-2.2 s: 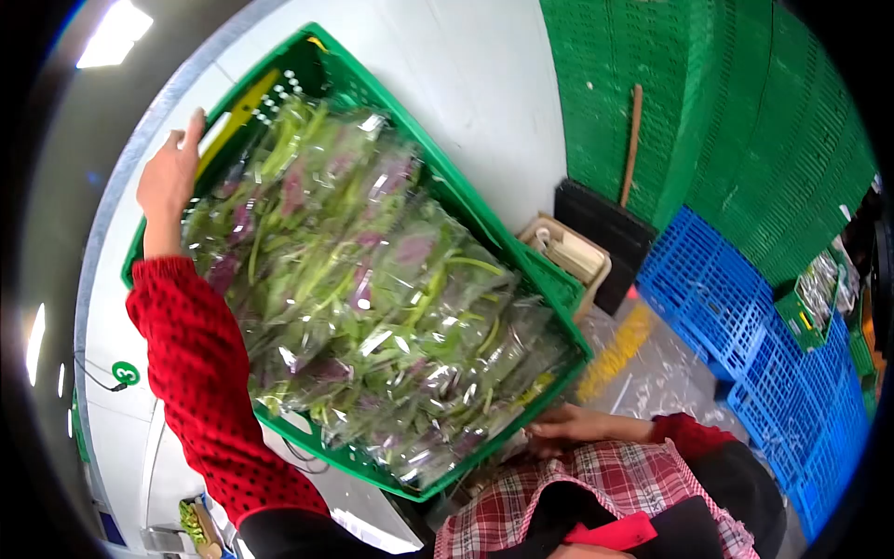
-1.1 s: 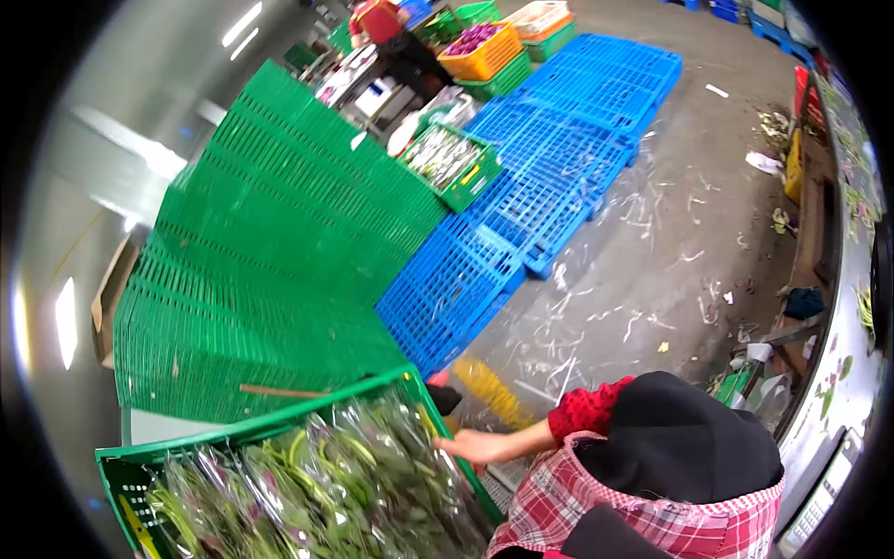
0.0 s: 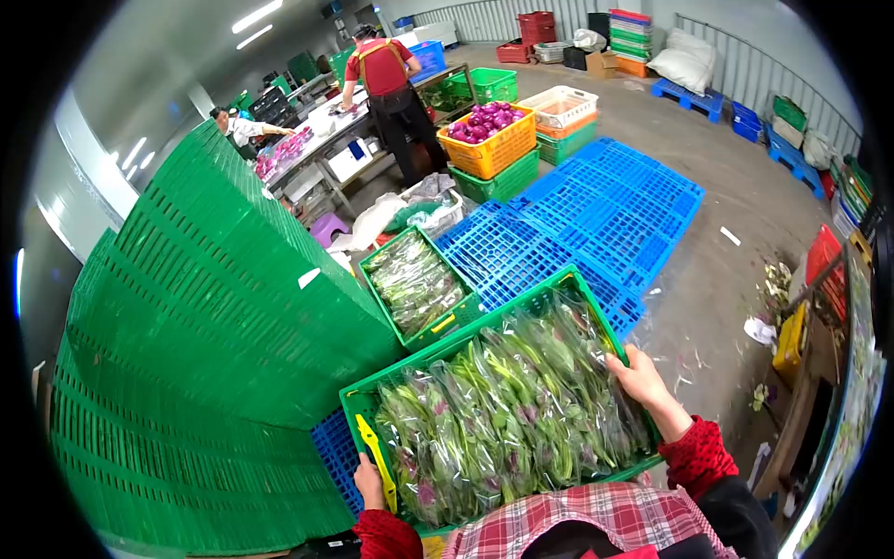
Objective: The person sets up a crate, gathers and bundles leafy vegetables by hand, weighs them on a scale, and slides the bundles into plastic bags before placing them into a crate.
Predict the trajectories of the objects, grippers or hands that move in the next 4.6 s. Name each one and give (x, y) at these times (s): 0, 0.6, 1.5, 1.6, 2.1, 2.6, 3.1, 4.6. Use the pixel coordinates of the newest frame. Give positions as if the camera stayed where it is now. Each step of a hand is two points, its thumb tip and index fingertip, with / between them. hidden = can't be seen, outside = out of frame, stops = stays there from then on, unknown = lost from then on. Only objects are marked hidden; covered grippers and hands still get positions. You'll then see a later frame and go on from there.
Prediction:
green crate filled with bagged greens: (500, 408) (414, 272) (369, 231) (366, 223) (381, 261) (394, 277) (398, 285) (405, 303)
left hand: (359, 455)/(376, 471) (315, 443)/(341, 455) (407, 354)/(423, 346) (416, 323)/(430, 317) (412, 291)/(423, 291) (414, 302)/(426, 302) (415, 301)/(424, 301) (579, 288)/(594, 284)
right hand: (608, 359)/(618, 360) (444, 186)/(463, 187) (374, 212)/(385, 211) (369, 211)/(381, 209) (355, 226)/(358, 222) (368, 230)/(361, 213) (370, 230)/(363, 215) (413, 370)/(413, 368)

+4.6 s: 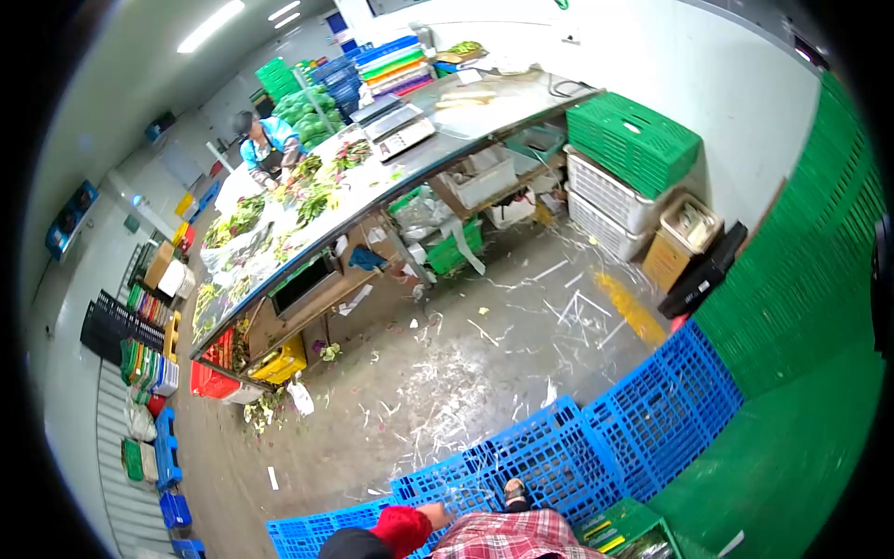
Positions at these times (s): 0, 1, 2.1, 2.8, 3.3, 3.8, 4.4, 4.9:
white handwritten paper label: hidden hidden (656, 94) (662, 114) (664, 118) (664, 114) (646, 77) (624, 115)
left hand: (459, 517)/(443, 517) (508, 276)/(499, 287) (630, 114)/(628, 110) (620, 103)/(626, 94) (628, 89)/(630, 74) (630, 91)/(632, 76) (634, 91)/(634, 75) (610, 113)/(619, 113)
right hand: (633, 476)/(632, 479) (579, 202)/(582, 212) (646, 79)/(648, 75) (658, 115)/(666, 111) (660, 118)/(665, 119) (657, 114)/(663, 115) (647, 81)/(647, 81) (626, 118)/(628, 116)

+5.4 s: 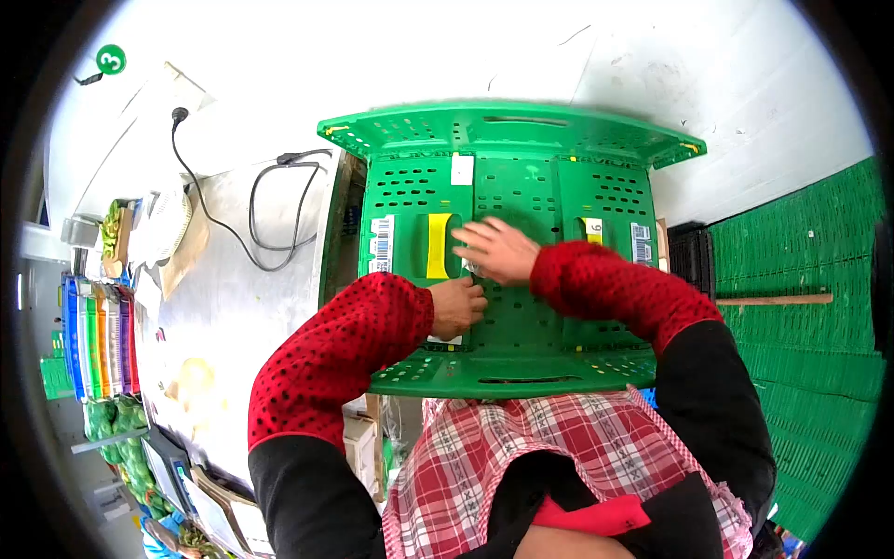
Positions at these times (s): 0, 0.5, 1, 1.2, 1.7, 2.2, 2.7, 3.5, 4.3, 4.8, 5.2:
empty green folding crate: (510, 252) (496, 246) (489, 221) (484, 223) (528, 204) (560, 193) (547, 200) (359, 173) (204, 189) (192, 187) (192, 187)
white handwritten paper label: (472, 260) (480, 255) (192, 208) stops
yellowish translucent plastic sheet: (200, 391) (200, 391) (200, 391) (200, 391) (200, 391) (200, 391) (200, 391) (200, 391) (200, 391) (209, 409) (101, 381)
stack of clear plastic bags: (248, 388) (248, 388) (248, 388) (248, 388) (248, 388) (248, 390) (237, 412) (205, 435) (205, 435) (244, 449) (173, 457)
left hand: (462, 326)/(465, 317) (392, 298)/(378, 296) (337, 249)/(331, 230) (334, 256)/(325, 224) (242, 277)/(232, 276) (275, 423)/(268, 420) (278, 386)/(266, 381) (209, 378)/(203, 371) (228, 377)/(213, 383) (264, 397)/(242, 393) (163, 431)/(163, 420)
right hand: (477, 265)/(462, 247) (489, 274)/(477, 242) (550, 324)/(547, 311) (590, 317)/(615, 303) (731, 230)/(730, 233) (733, 216)/(736, 221) (719, 231)/(739, 226) unknown

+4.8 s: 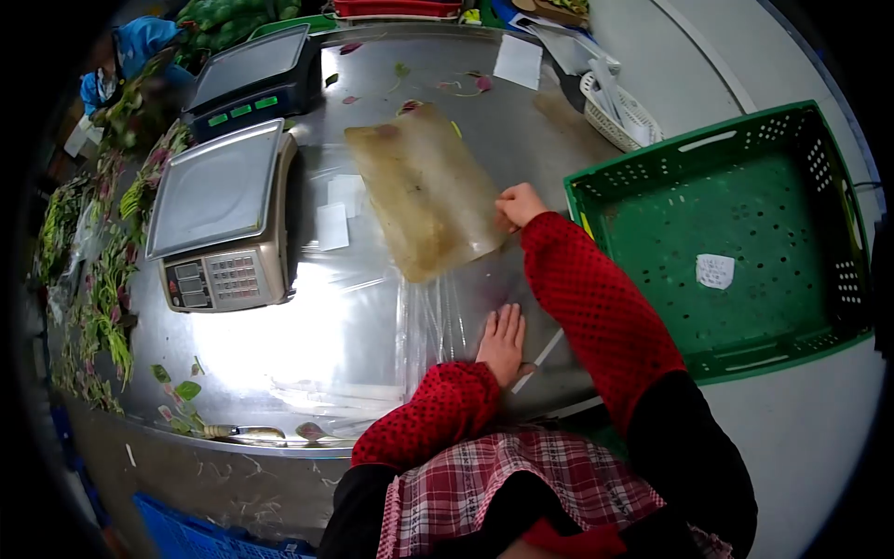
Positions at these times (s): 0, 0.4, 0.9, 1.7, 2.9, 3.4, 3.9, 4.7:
yellowish translucent plastic sheet: (425, 191) (657, 98) (753, 161) (361, 277) stops
stack of clear plastic bags: (454, 328) (475, 218) (475, 315) (335, 355) stops
left hand: (533, 351)/(529, 314) (508, 185)/(517, 183) (447, 395)/(475, 384) (233, 394)/(227, 382) (123, 382)/(122, 381) (124, 369)/(121, 368) (118, 356)/(120, 358) (119, 325)/(120, 325)
right hand: (493, 188)/(502, 188) (701, 163)/(690, 155) (730, 247)/(721, 231) (424, 344)/(444, 325) (130, 379)/(137, 375) (125, 355)/(131, 356) (119, 345)/(124, 344) (117, 340)/(126, 339)

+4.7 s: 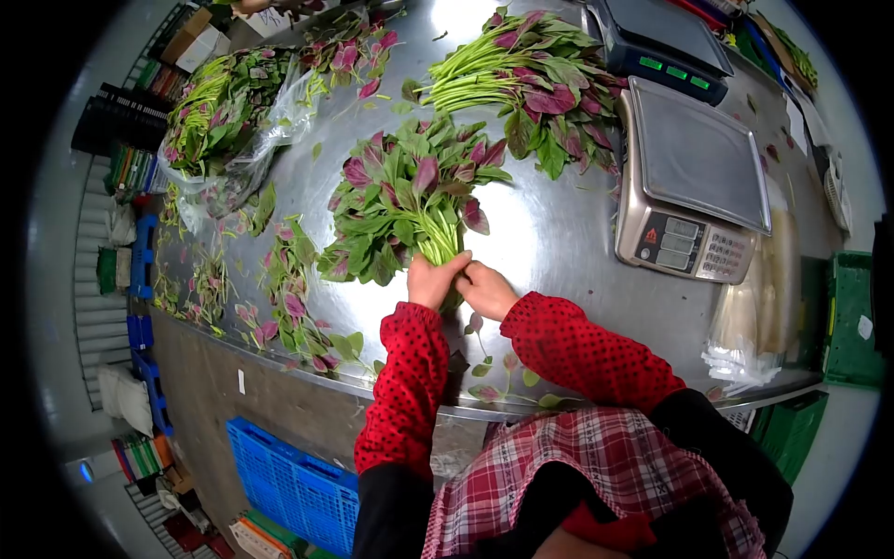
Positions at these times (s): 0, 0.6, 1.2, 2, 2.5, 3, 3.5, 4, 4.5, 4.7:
large bunch of green and purple amaranth: (415, 203) (414, 204) (410, 201) (302, 201) (401, 177) (262, 275) (494, 361) (564, 331) (561, 341) (562, 341)
left hand: (456, 255)/(442, 254) (449, 242)/(456, 240) (433, 245)/(445, 237) (306, 273)/(309, 251) (377, 242)/(379, 213) (226, 318)/(221, 297) (408, 406)/(407, 387) (556, 395)/(556, 381) (564, 382)/(575, 380) (556, 391)/(553, 392)
right hand: (457, 280)/(462, 279) (450, 272)/(457, 260) (428, 276)/(440, 246) (532, 338)/(531, 317) (525, 398)/(519, 373) (516, 424)/(512, 408) (540, 423)/(535, 405) (559, 393)/(539, 390) (568, 416)/(554, 373) (561, 426)/(546, 391)

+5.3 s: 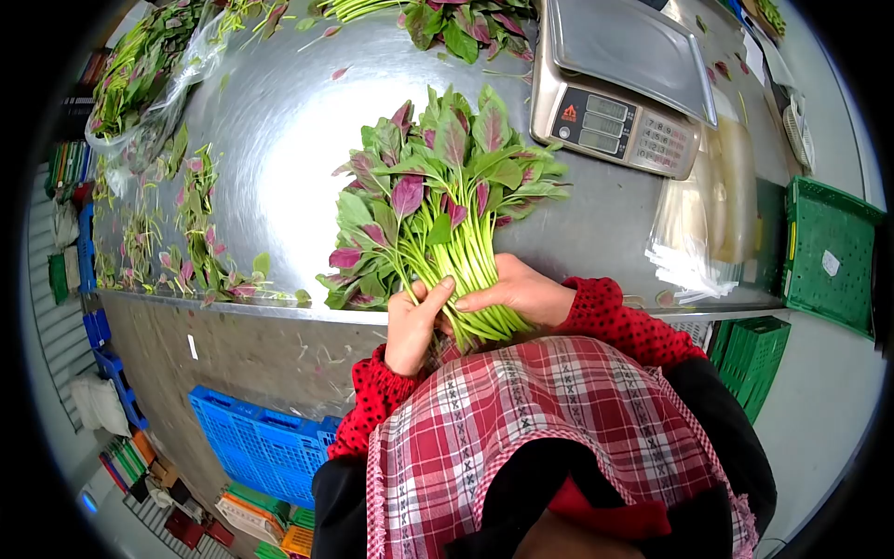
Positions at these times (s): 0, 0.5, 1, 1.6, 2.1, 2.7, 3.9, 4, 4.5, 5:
yellowish translucent plastic sheet: (729, 193) (729, 193) (729, 193) (729, 193) (729, 193) (729, 193) (729, 193) (729, 193) (731, 162) (737, 181)
large bunch of green and purple amaranth: (450, 217) (466, 202) (554, 117) outside (673, 24) (673, 24) (781, 87) (796, 89) (753, 226) (761, 240)
small bunch of amaranth stems: (388, 238) (385, 247) (365, 245) (341, 209) (421, 136) (406, 127) (428, 135) stops
left hand: (444, 282)/(451, 296) (408, 291)/(424, 292) (380, 286)/(398, 300) (398, 252)/(406, 259) (485, 220)/(495, 221) (473, 181)/(482, 186) (750, 133)/(741, 131) (764, 147)/(757, 137) (700, 197)/(706, 185) (747, 232)/(728, 201)
right hand: (466, 305)/(447, 285) (467, 299)/(457, 285) (591, 236)/(571, 193) (651, 61)/(677, 50) (497, 270)/(501, 265) (690, 213)/(724, 194) (749, 144)/(742, 136) (762, 150)/(756, 133) (738, 200)/(734, 181) (749, 203)/(738, 192)

